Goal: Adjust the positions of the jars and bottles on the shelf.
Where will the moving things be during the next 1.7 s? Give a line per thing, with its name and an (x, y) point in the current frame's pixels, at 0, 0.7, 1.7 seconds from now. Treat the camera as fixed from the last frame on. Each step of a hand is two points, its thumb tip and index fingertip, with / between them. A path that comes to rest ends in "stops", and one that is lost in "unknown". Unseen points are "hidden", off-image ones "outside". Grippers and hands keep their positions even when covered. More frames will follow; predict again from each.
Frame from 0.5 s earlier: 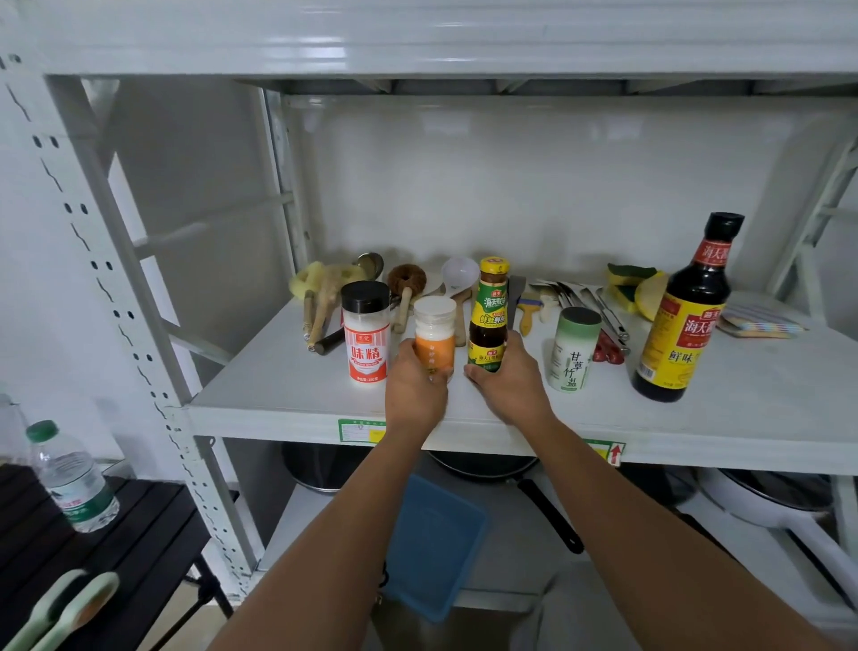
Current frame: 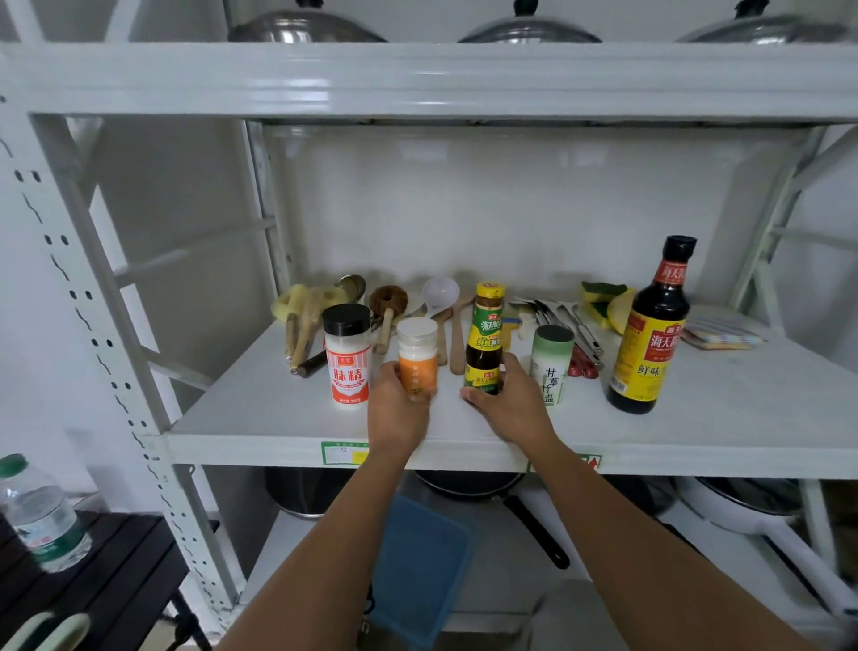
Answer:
right hand: (462, 389)/(485, 359) (464, 386)/(486, 361) (463, 390)/(498, 346)

